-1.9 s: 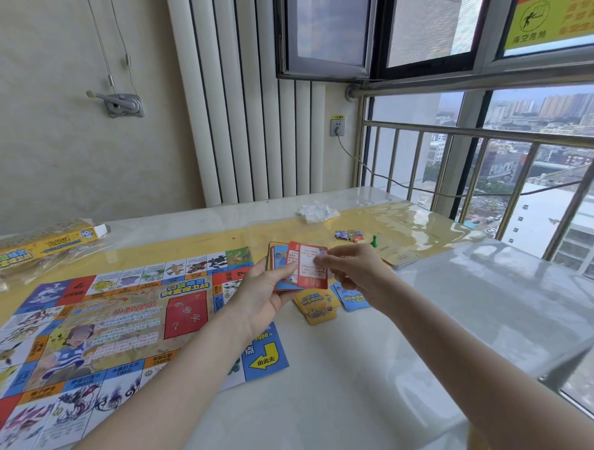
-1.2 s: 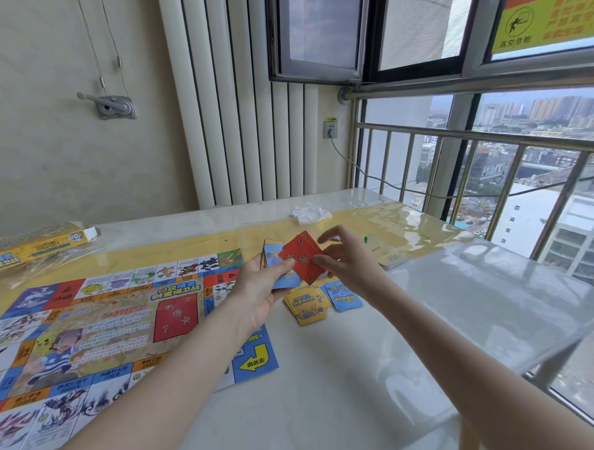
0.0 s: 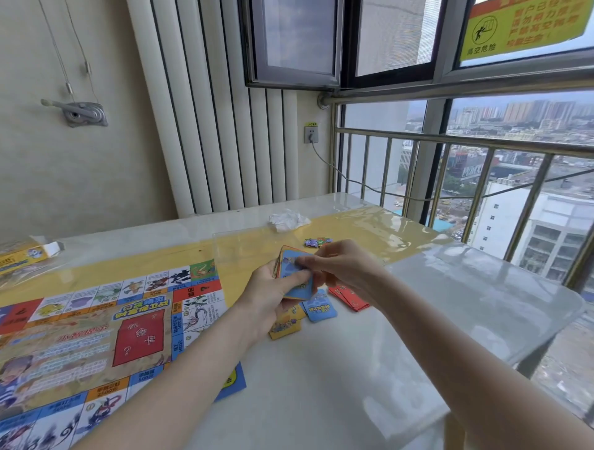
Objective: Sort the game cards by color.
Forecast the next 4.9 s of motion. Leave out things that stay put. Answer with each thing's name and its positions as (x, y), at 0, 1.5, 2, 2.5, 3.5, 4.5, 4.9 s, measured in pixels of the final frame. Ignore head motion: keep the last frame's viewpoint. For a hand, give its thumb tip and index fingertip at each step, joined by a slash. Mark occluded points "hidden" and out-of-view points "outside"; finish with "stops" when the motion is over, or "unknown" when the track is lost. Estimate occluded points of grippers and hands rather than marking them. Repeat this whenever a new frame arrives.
stack of mixed game cards: (291, 273) (237, 298) (238, 301) (237, 279) (241, 276) (253, 275) (285, 279)
blue game card: (297, 274) hidden hidden (317, 307) (317, 307) hidden hidden
yellow game card: hidden (240, 298) (240, 301) (277, 283) (280, 319) stops
blue game card: hidden hidden hidden (246, 281) (290, 265) (320, 310) (320, 310)
red game card: hidden hidden hidden hidden (234, 282) (285, 258) (355, 287)
pair of blue game cards: hidden hidden hidden hidden hidden (257, 276) (288, 280)
left hand: (309, 269)/(307, 261) (238, 295)/(241, 291) (239, 296)/(244, 288) (239, 279)/(242, 270) (247, 276)/(247, 265) (267, 273)/(266, 266) (297, 277)/(295, 272)
right hand: (296, 259)/(307, 271) (274, 300)/(276, 283) (277, 308)/(274, 297) (274, 271)/(278, 273) (291, 262)/(293, 266) (313, 235)/(311, 249) (358, 284)/(365, 275)

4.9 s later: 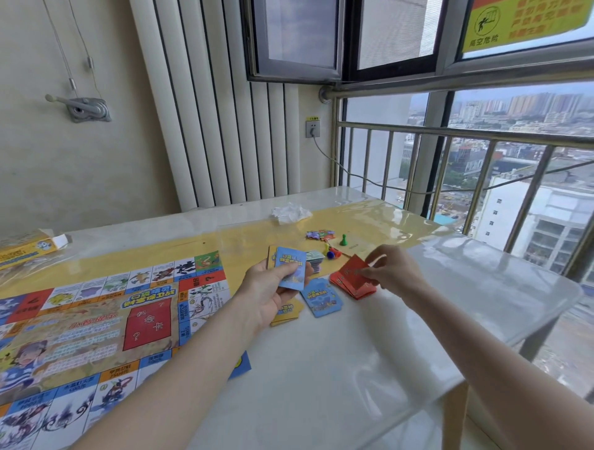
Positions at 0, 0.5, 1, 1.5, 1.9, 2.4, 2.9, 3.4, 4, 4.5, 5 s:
stack of mixed game cards: (288, 268) (288, 274) (261, 262) (265, 261) (249, 266) (258, 276) (244, 268) (228, 269) (237, 276) (267, 271) (289, 266)
red game card: (355, 273) (350, 284) (350, 284) (350, 284) (350, 284) (350, 284) (350, 284) (350, 284) (350, 284) (350, 284) hidden
pair of blue game cards: (291, 268) (291, 273) (278, 265) (294, 264) (322, 285) (319, 298) stops
yellow game card: hidden hidden hidden hidden (252, 265) (265, 280) (257, 269) (279, 265) (282, 310) stops
red game card: hidden hidden hidden hidden hidden hidden hidden (221, 271) (243, 280) (314, 241) (353, 266)
yellow game card: hidden hidden hidden hidden hidden hidden hidden hidden (231, 272) (268, 271) (291, 266)
left hand: (299, 266)/(298, 261) (286, 264)/(302, 266) (274, 266)/(271, 254) (284, 261)/(277, 253) (255, 257)/(259, 256) (268, 273)/(266, 268) (249, 272)/(255, 263) (232, 274)/(232, 259) (253, 280)/(251, 269) (276, 272)/(284, 267) (297, 267)/(303, 260)
right hand: (359, 273)/(366, 265) (358, 261)/(358, 262) (283, 263)/(288, 265) (297, 267)/(298, 267) (328, 281)/(330, 279) (286, 264)/(295, 275) (261, 264)/(271, 269) (275, 266)/(284, 262) (268, 253)/(265, 267) (324, 241)/(330, 235) (357, 270)/(364, 263)

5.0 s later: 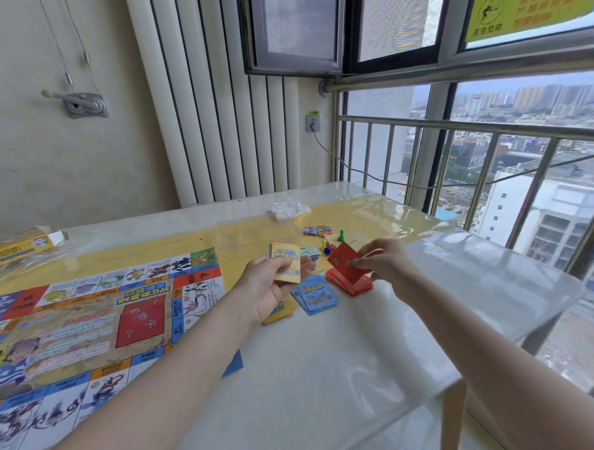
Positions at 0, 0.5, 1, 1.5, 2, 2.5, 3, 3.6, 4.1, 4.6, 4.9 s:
stack of mixed game cards: (284, 263) (281, 264) (267, 263) (243, 259) (221, 264) (220, 272) (243, 262) (257, 270) (264, 267) (222, 281) (228, 293)
red game card: (348, 263) (348, 277) (339, 281) stops
yellow game card: (286, 263) (283, 264) (268, 263) (252, 260) (270, 248) (271, 304) (275, 308) (275, 308) (275, 308) hidden hidden
blue game card: hidden hidden hidden (232, 254) (223, 265) (230, 274) (259, 269) (316, 286) (316, 296) stops
yellow game card: hidden hidden hidden hidden hidden hidden (238, 257) (259, 270) (273, 270) (272, 298) (272, 308)
small bunch of blue game cards: hidden hidden hidden hidden hidden hidden hidden hidden hidden (224, 281) (231, 292)
left hand: (292, 263)/(298, 256) (289, 266)/(292, 259) (277, 264)/(280, 257) (248, 262)/(258, 252) (226, 263)/(227, 255) (232, 275)/(224, 265) (263, 266)/(253, 256) (263, 264)/(269, 261) (277, 261)/(278, 259) (221, 276)/(232, 274) (229, 286)/(234, 282)
right hand: (354, 267)/(361, 259) (339, 266)/(352, 262) (333, 263)/(346, 261) (258, 256)/(263, 260) (277, 245)/(281, 242) (270, 295)/(279, 284) (266, 260)/(271, 257) (320, 279)/(328, 268) (281, 260)/(290, 271) (272, 284)/(270, 281) (277, 275)/(279, 268)

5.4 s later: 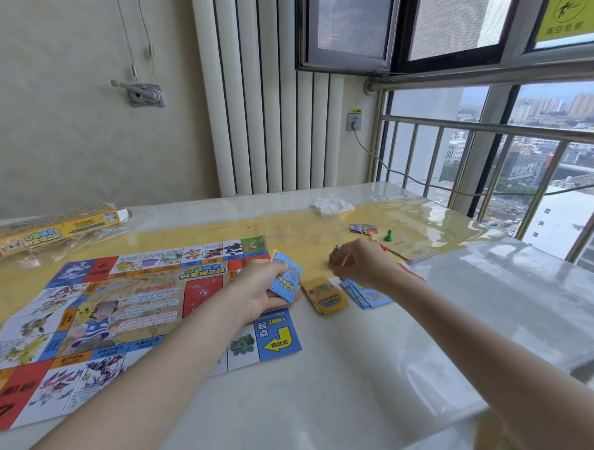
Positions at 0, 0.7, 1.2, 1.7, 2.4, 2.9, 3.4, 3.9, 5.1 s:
stack of mixed game cards: (285, 276) (307, 250) (312, 242) (307, 235) (304, 232) (314, 254) (334, 249) (326, 248) (349, 231)
small bunch of blue game cards: (286, 276) (319, 252) (334, 244) (330, 242) (366, 218) (366, 291) stops
red game card: hidden hidden hidden hidden (309, 232) (317, 254) (354, 249) (355, 245) (409, 276)
yellow game card: hidden hidden hidden hidden hidden hidden (332, 248) (328, 251) (364, 242)
left hand: (289, 272)/(290, 270) (313, 249)/(321, 244) (317, 238)/(311, 228) (321, 230)/(321, 226) (307, 222)/(315, 223) (315, 241)/(326, 243) (338, 240)/(347, 242) (332, 239)/(341, 240) (360, 233)/(368, 230)
right hand: (333, 272)/(332, 268) (319, 249)/(326, 257) (345, 241)/(347, 248) (334, 243)/(331, 241) (370, 226)/(372, 218) (360, 285)/(372, 270) (354, 246)/(362, 246) (355, 251)/(357, 248) (366, 236)/(369, 238)

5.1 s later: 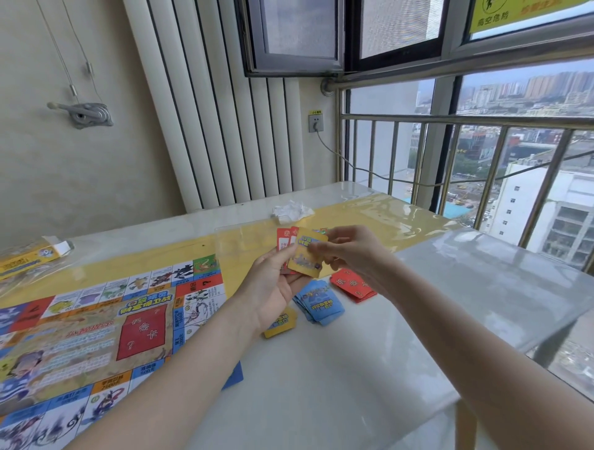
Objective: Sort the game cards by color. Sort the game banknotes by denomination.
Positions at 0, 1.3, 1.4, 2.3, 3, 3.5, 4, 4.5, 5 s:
stack of mixed game cards: (289, 244) (225, 273) (222, 270) (218, 286) (268, 258) (269, 253) (358, 257) (353, 283) (353, 283)
yellow game card: (308, 252) (270, 317) (270, 317) hidden hidden hidden hidden hidden hidden
yellow game card: hidden (253, 268) (254, 266) (274, 319) stops
left hand: (300, 245)/(308, 241) (231, 267)/(236, 264) (228, 265)/(234, 263) (227, 279)/(233, 272) (278, 268)/(267, 224) (257, 261)/(257, 248) (293, 258)/(312, 249) (271, 269)/(283, 259) (298, 250)/(286, 254)
right hand: (307, 247)/(315, 247) (243, 284)/(256, 274) (249, 275)/(258, 269) (269, 287)/(273, 287) (267, 257)/(262, 252) (283, 249)/(282, 240) (363, 255)/(355, 242) (345, 257)/(345, 249) (307, 258)/(297, 256)

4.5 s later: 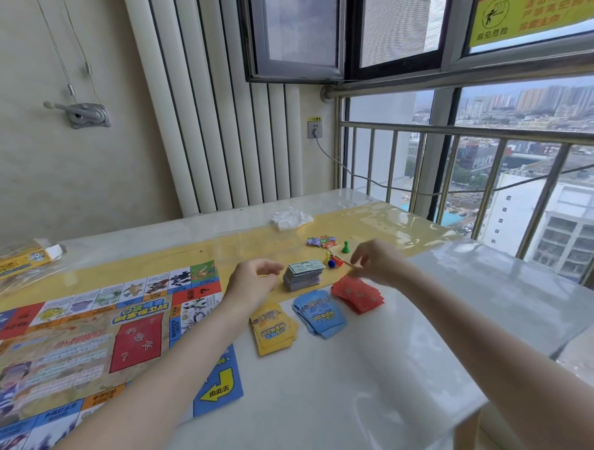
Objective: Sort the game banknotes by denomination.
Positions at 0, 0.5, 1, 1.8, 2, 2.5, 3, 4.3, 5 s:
stack of game banknotes: (303, 275) (303, 275) (301, 269) (300, 269) (294, 247) (297, 244) (294, 260) (219, 331) (215, 316)
left hand: (272, 278)/(284, 268) (300, 259)/(287, 262) (307, 288)/(294, 276) (307, 277)/(296, 263) (281, 252)/(281, 239) (245, 328)/(300, 308) (252, 307)/(288, 281) (251, 320)/(268, 307) (241, 310)/(240, 300)
right hand: (347, 267)/(347, 259) (309, 267)/(298, 265) (304, 284)/(297, 265) (303, 274)/(300, 263) (303, 250)/(299, 244) (308, 245)/(309, 246) (303, 259)/(292, 252) (253, 303)/(263, 299) (274, 342)/(253, 299)

